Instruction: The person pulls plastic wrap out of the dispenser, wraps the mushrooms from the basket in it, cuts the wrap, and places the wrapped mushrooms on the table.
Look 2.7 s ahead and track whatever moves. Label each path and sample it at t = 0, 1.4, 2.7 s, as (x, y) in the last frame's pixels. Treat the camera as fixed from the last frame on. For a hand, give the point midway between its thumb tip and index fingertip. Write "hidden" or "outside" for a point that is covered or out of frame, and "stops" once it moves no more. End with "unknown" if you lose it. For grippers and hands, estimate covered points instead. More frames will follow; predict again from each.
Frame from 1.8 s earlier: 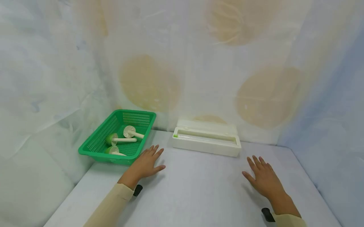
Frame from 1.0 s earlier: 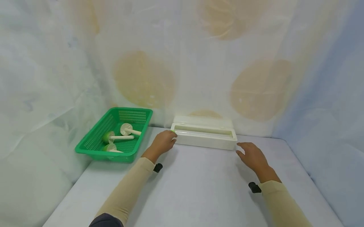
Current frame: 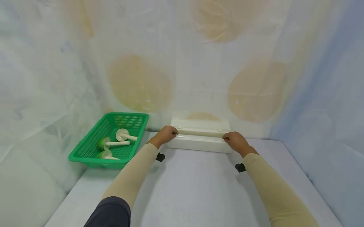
clear plastic wrap: (200, 137) (201, 134) (201, 128)
left hand: (180, 135) (179, 130) (178, 121)
right hand: (227, 140) (229, 137) (230, 122)

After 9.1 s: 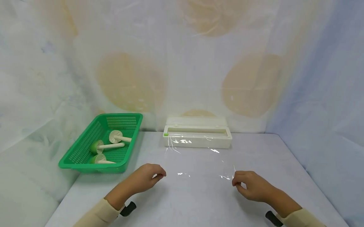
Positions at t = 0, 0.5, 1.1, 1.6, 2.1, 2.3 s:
clear plastic wrap: (198, 158) (198, 164) stops
left hand: (167, 178) (171, 187) (169, 192) (171, 189) (165, 172) (156, 160)
right hand: (238, 187) (235, 193) (235, 195) (236, 188) (237, 157) (236, 147)

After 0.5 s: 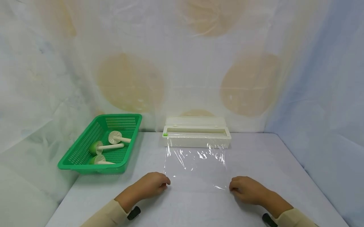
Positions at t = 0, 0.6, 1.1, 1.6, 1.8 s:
left hand: (171, 187) (169, 192) (170, 189) (164, 172) (156, 160)
right hand: (234, 193) (234, 194) (235, 187) (236, 157) (235, 146)

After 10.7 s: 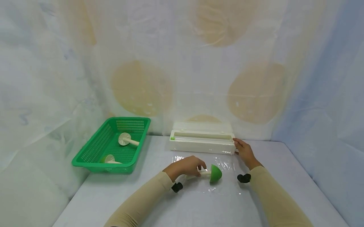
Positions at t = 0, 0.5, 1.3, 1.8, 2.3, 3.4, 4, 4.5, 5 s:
clear plastic wrap: (204, 173) (204, 173) (204, 173) (203, 169) (203, 169) (203, 166) (202, 166) (202, 165) (201, 162)
green-capped mushroom with white stem: (207, 173) (206, 173) (206, 173) (206, 173) (206, 173) (206, 173) (206, 173) (205, 171) (205, 165)
left hand: (206, 174) (199, 171) (176, 182) (173, 189) (172, 187) (174, 183) (174, 179) (174, 176) (174, 168)

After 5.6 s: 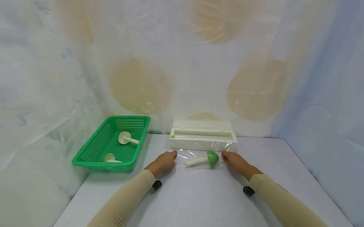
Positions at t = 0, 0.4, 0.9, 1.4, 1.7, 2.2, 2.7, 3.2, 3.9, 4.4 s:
clear plastic wrap: (200, 157) (201, 157) (201, 156) (201, 151) (200, 148) (199, 144) (200, 155) stops
green-capped mushroom with white stem: (204, 160) (204, 161) (204, 161) (203, 153) (203, 150) (203, 147) (203, 158) (202, 163) stops
left hand: (175, 162) (180, 166) (184, 167) (185, 159) (185, 151) (184, 145) (182, 162) (179, 169) (178, 172) (178, 167)
right hand: (226, 159) (224, 163) (222, 166) (223, 158) (222, 153) (222, 145) (223, 167) (228, 172) (214, 159) (214, 158)

